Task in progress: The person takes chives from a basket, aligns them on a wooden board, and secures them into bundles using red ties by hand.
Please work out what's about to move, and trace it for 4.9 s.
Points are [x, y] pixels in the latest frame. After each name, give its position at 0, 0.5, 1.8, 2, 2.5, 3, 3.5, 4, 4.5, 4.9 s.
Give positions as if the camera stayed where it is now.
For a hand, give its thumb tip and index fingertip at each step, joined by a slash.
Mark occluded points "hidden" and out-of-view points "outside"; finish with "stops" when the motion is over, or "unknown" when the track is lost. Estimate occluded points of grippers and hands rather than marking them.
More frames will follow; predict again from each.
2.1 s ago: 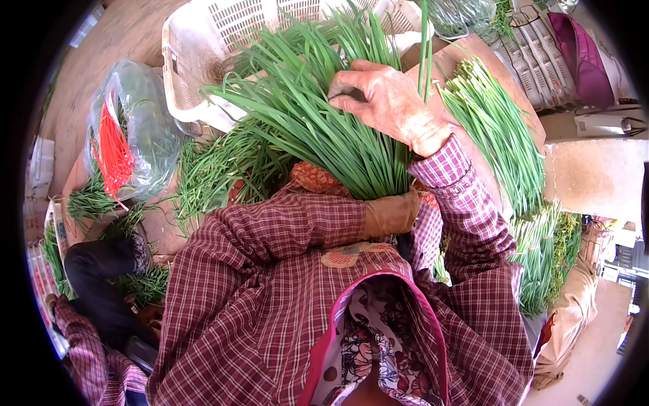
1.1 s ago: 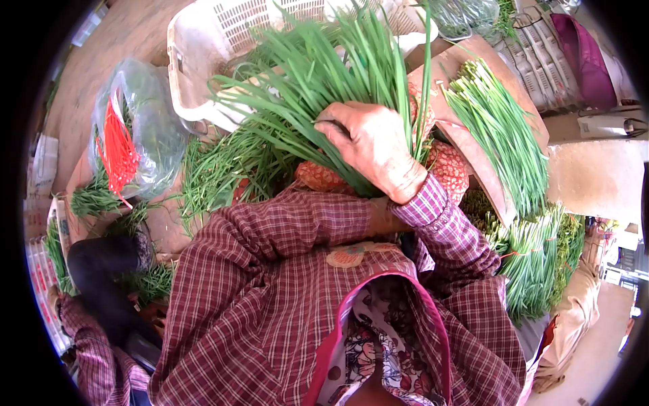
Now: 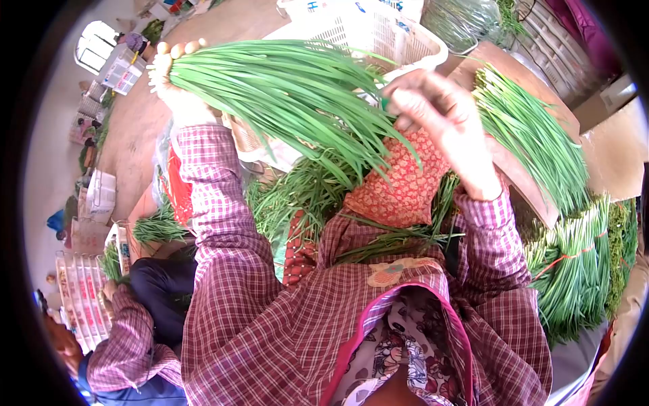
handful of green chives: [279, 91] [283, 81] [276, 95] [265, 89] [268, 36] [572, 42] [529, 98] stops
left hand: [165, 57]/[165, 52] [174, 51]/[173, 46] [186, 57]/[186, 38] [162, 62]/[158, 50] outside unknown
right hand: [397, 99]/[387, 98] [312, 112]/[315, 106] [309, 79]/[308, 75] [349, 88]/[348, 84] [260, 104]/outside unknown

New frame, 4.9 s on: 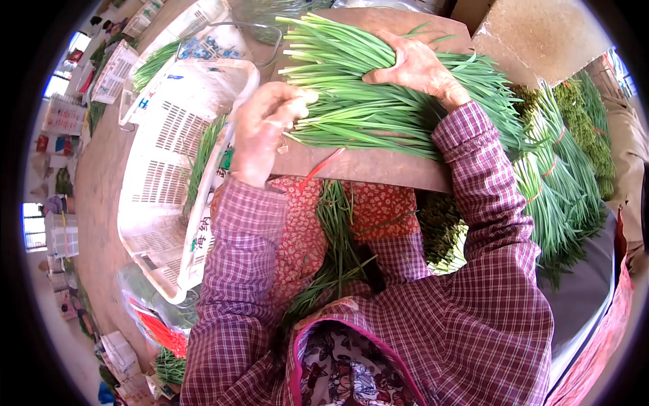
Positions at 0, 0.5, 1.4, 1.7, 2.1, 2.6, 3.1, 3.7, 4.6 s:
handful of green chives: [365, 55] [365, 54] [362, 53] [363, 51] [363, 49] [362, 52] [364, 50] [358, 63] [349, 79]
single chive stalk: hidden hidden hidden hidden hidden [236, 197] [259, 203] [282, 208] [282, 208]
left hand: [303, 105]/[302, 99] [324, 100]/[325, 90] [278, 256]/[287, 223] [296, 71]/[299, 64] [320, 71]/[321, 71] [169, 201]/[180, 181] [342, 84]/[334, 78] [206, 192]/[200, 177] [231, 10]/[258, 5]
right hand: [368, 78]/[369, 39] [368, 78]/[371, 39] [365, 79]/[364, 41] [363, 84]/[367, 40] [361, 82]/[370, 38] [360, 82]/[365, 42] [361, 83]/[368, 41] [364, 95]/[360, 38] [364, 116]/[344, 46]

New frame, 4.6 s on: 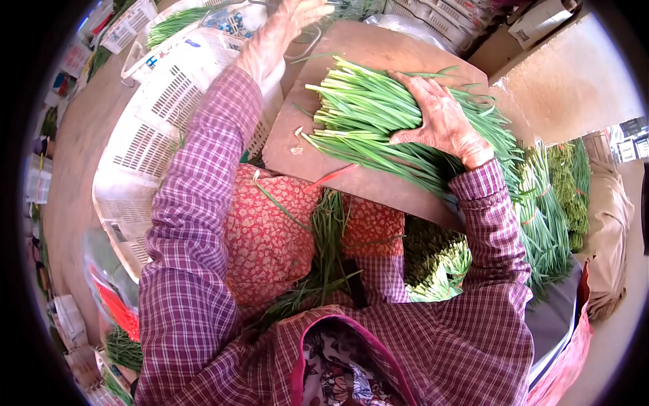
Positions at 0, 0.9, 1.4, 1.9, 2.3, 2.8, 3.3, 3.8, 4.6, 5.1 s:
large bundle of green chives: [396, 147] [410, 136] [436, 136] [440, 132] [439, 134] [448, 133] [442, 128] [441, 131] [439, 144] [439, 151]
red zip tie: [337, 174] [337, 174] [337, 174] [337, 174] [337, 174] [353, 148] [405, 104] [404, 118] [397, 160] [399, 160]
left hand: outside/[325, 0] [368, 154]/[405, 79] [375, 132]/[404, 83] [364, 138]/[407, 81] [363, 139]/[406, 83] [363, 123]/[403, 78] [374, 128]/[392, 48] [390, 131]/[380, 73] [379, 175]/[402, 102] [405, 101]/[396, 100]
right hand: [393, 141]/[395, 72] [407, 141]/[417, 85] [382, 179]/[393, 165] [399, 161]/[411, 155] [387, 175]/[384, 163] [374, 151]/[387, 143] [402, 96]/[408, 92] [403, 110]/[408, 105] [396, 144]/[398, 133] [396, 146]/[401, 138]

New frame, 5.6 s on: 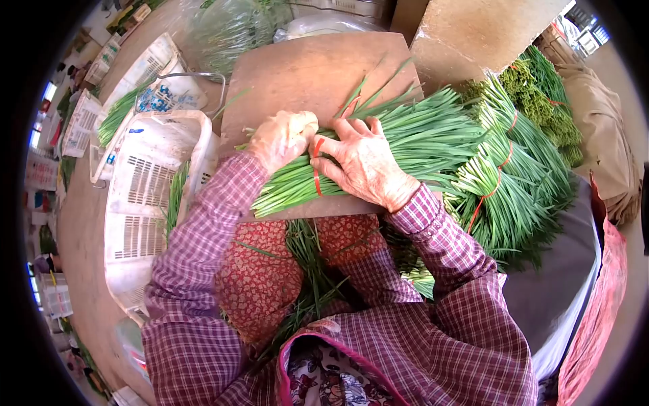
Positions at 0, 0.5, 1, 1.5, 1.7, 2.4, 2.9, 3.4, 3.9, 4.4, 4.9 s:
large bundle of green chives: [375, 150] [371, 149] [374, 148] [367, 152] [368, 152] [368, 152] [373, 151] [351, 148] stops
red zip tie: [315, 167] [319, 179] [315, 181] [317, 174] [317, 174] [319, 176] [316, 175] [306, 153] stops
left hand: [311, 129]/[314, 124] [318, 96]/[322, 95] [336, 113]/[335, 107] [323, 119]/[327, 115] [321, 118]/[331, 111] [313, 109]/[304, 114] [333, 111]/[329, 110] [292, 124]/[293, 121] [289, 120]/[292, 119] [288, 124]/[290, 125] [288, 126]/[289, 125]
right hand: [319, 165]/[320, 151] [319, 165]/[321, 153] [320, 166]/[322, 154] [320, 163]/[320, 153] [319, 163]/[320, 152] [321, 164]/[324, 154] [321, 164]/[324, 154] [300, 140]/[306, 129] [292, 129]/[297, 116] [295, 129]/[303, 119] [297, 130]/[305, 123]

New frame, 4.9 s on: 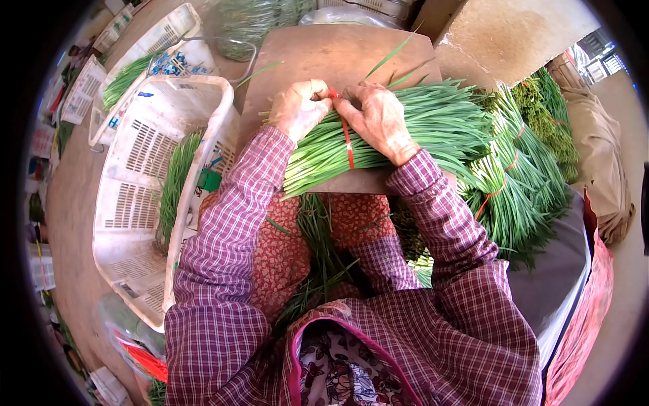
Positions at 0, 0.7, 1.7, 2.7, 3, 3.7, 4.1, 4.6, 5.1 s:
large bundle of green chives: [381, 132] [381, 131] [388, 131] [379, 118] [376, 118] [370, 125] [287, 105] [327, 36] [332, 42]
red zip tie: [345, 128] [347, 129] [343, 123] [347, 76] [345, 74] [345, 80] [351, 97] [369, 54] [377, 61]
left hand: [324, 102]/[324, 101] [349, 146]/[336, 102] [334, 171]/[327, 98] [343, 97]/[336, 98] [338, 99]/[332, 93] [327, 106]/[313, 77] [231, 163]/[329, 169] [303, 8]/outside [362, 100]/[343, 56]
right hand: [339, 104]/[344, 100] [337, 105]/[359, 101] [339, 98]/[347, 92] [353, 49]/[351, 49] [344, 49]/[342, 42] [344, 83]/[344, 88] [382, 54]/[360, 54] [423, 16]/[390, 13] [374, 66]/[361, 63]

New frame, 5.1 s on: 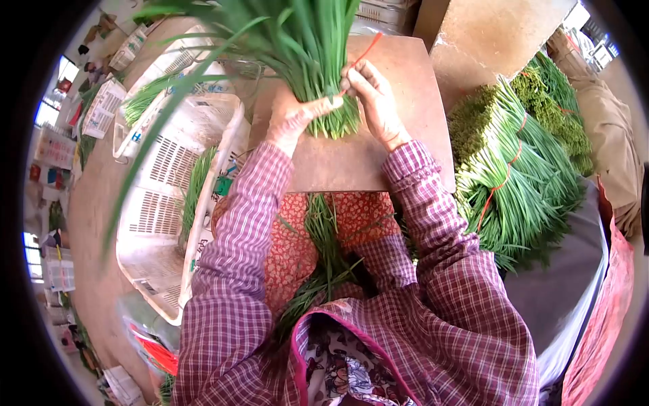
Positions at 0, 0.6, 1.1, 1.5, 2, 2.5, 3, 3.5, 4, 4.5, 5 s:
large bundle of green chives: [309, 56] [333, 49] [374, 104] [380, 116] [375, 113] [375, 110] [376, 111] [374, 111] [376, 101] [374, 99] [372, 109]
red zip tie: [353, 67] [378, 56] [334, 67] [344, 98] [345, 95] [345, 94] [344, 93] [344, 93] [342, 86] [339, 84] [339, 95]
single chive stalk: hidden hidden hidden hidden hidden hidden hidden [233, 173] [273, 296] stops
left hand: [338, 103]/[323, 67] [343, 55]/[351, 39] [326, 165]/[314, 83] [299, 144]/[317, 82] [295, 131]/[306, 118] [267, 114]/[271, 103] [285, 141]/[294, 143] [195, 187]/[208, 179] [310, 177]/[302, 83] [304, 130]/[312, 75] [328, 135]/[325, 73]
right hand: [350, 71]/[340, 71] [384, 58]/[371, 54] [336, 78]/[339, 77] [331, 68]/[331, 71] [330, 67]/[330, 69] [329, 68]/[330, 71] [328, 69]/[331, 72] [328, 66]/[330, 68] [320, 58]/[323, 61] [321, 56]/[323, 58] [326, 63]/[322, 64]

